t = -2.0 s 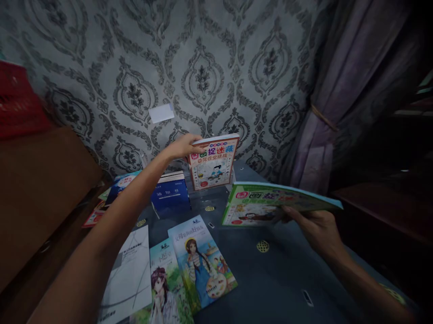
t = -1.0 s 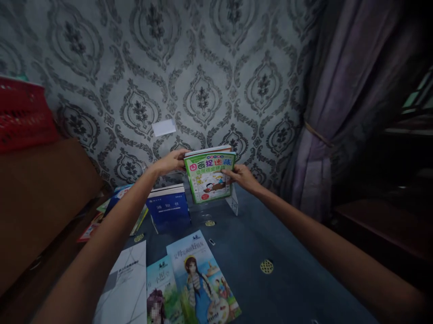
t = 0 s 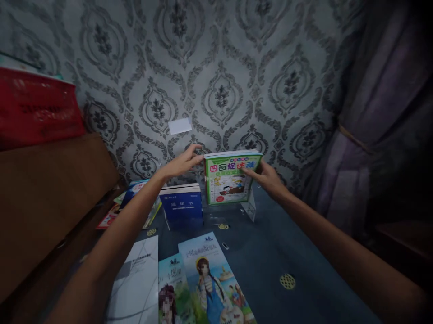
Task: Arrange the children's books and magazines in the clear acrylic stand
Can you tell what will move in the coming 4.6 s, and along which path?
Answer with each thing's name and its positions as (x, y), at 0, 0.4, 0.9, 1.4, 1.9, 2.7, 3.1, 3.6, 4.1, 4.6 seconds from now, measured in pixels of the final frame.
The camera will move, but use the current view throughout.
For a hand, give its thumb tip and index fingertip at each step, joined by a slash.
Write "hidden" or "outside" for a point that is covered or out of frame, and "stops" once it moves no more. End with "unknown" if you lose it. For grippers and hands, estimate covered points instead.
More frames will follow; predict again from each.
blue carp storybook: (135, 191) (135, 191) (135, 191) (135, 191) (131, 209) (132, 209) (131, 213) (127, 212) (126, 210) (122, 217)
left hand: (203, 157)/(203, 150) (121, 187)/(123, 185) (131, 205)/(125, 204) unknown
right hand: (241, 168)/(243, 161) (240, 187)/(248, 179) (200, 242)/(197, 241) (147, 219)/(150, 219) (143, 226)/(150, 223) (145, 227)/(149, 221) (144, 227)/(148, 222) (141, 230)/(148, 226) (141, 226)/(148, 226) (137, 227)/(138, 220)

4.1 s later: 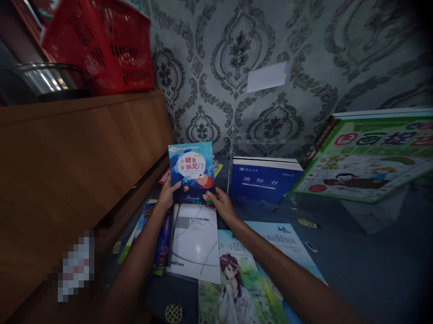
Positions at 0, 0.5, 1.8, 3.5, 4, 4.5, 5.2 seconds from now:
blue carp storybook: (192, 173) (190, 179) (233, 208) outside outside outside outside
left hand: (183, 182)/(179, 170) (181, 182)/(181, 173) (213, 198)/(213, 194) (365, 154)/(346, 157) (373, 154)/(345, 158) (366, 153)/(341, 156) (375, 126)/(354, 126)
right hand: (204, 192)/(208, 194) (204, 192)/(201, 186) (253, 225)/(241, 215) outside outside outside outside

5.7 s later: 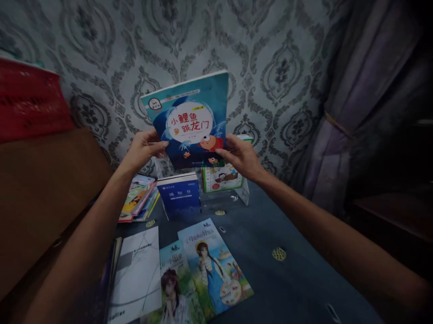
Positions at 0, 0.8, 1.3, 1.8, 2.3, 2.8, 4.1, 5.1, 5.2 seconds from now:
blue carp storybook: (191, 121) (249, 166) (231, 172) (229, 184) (230, 184) (232, 187) (232, 187) (227, 185) (223, 193)
book with girl in white on green cover: (177, 290) (177, 290) (177, 290) (177, 290) (177, 290) (171, 308) (204, 279) (204, 284) (204, 284)
book with girl in blue dress: (212, 265) (212, 265) (212, 265) (212, 265) (212, 265) (212, 265) (212, 238) (234, 280) (234, 280)
left hand: (171, 145)/(168, 143) (220, 178)/(220, 181) (208, 185)/(210, 188) (209, 194)/(210, 199) (205, 204)/(209, 208) (176, 241)/(178, 237) (191, 232)/(192, 230) (194, 227)/(185, 207) (196, 227)/(187, 206)
right hand: (215, 151)/(216, 147) (254, 183)/(253, 182) (245, 183)/(246, 184) (247, 189)/(249, 185) (246, 190)/(247, 183) (237, 205)/(239, 201) (206, 243)/(202, 227) (236, 173)/(240, 166) (231, 180)/(234, 171)

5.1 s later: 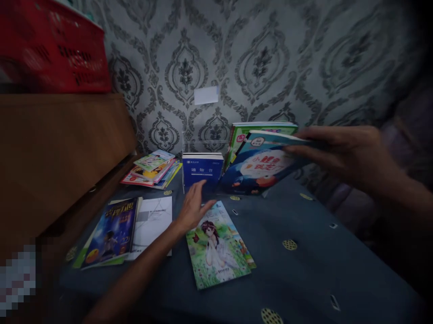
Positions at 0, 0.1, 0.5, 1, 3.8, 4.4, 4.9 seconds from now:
blue carp storybook: (262, 165) (256, 172) (252, 171) (304, 81) (218, 97) (212, 73) (239, 78)
left hand: (214, 200)/(208, 181) (217, 199)/(211, 180) (220, 181)/(222, 174) (260, 114)/(260, 113) (202, 110)/(200, 109) (200, 94)/(197, 91) (218, 97)/(217, 96)
right hand: (283, 149)/(283, 147) (276, 155)/(275, 151) (266, 149)/(277, 143) (300, 116)/(296, 109) unknown

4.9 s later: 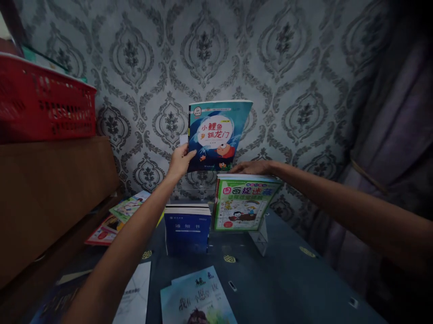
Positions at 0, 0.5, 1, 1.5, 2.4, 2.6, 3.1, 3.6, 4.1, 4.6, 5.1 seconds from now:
blue carp storybook: (216, 136) (220, 143) (218, 144) (227, 156) (243, 156) stops
left hand: (199, 151)/(198, 149) (206, 157)/(204, 153) (205, 159)/(204, 155) (212, 171)/(208, 170) (181, 184)/(185, 177) (184, 188)/(186, 185) (190, 197)/(188, 198) (193, 226)/(189, 214) (188, 228)/(188, 221) (189, 228)/(186, 222) (190, 224)/(190, 211)
right hand: (232, 181)/(227, 183) (230, 170)/(229, 171) (232, 172)/(228, 173) unknown

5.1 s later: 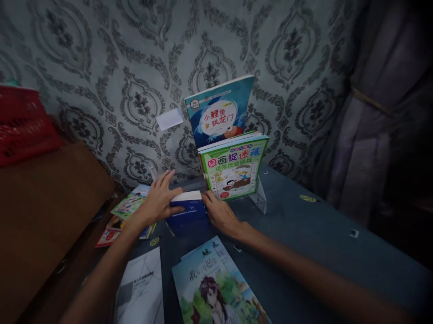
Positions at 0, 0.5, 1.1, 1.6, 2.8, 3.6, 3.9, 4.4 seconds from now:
book with girl in white on green cover: (212, 290) (212, 290) (212, 290) outside outside (219, 300) (216, 301) (211, 303)
book with girl in blue dress: (210, 241) (210, 241) (210, 241) (213, 243) (210, 247) (229, 242) (217, 246) (199, 241)
left hand: (183, 207)/(181, 194) (171, 168)/(174, 165) (164, 164)/(168, 159) (183, 300)/(178, 274) (185, 303)/(178, 279) (204, 319)/(201, 282) outside/(202, 303) outside/(194, 305)
right hand: (211, 209)/(196, 196) (209, 209)/(194, 194) (222, 226)/(211, 212) (223, 286)/(215, 260) (221, 283)/(218, 256) (223, 304)/(225, 283) (228, 314)/(221, 290) (232, 308)/(218, 273)

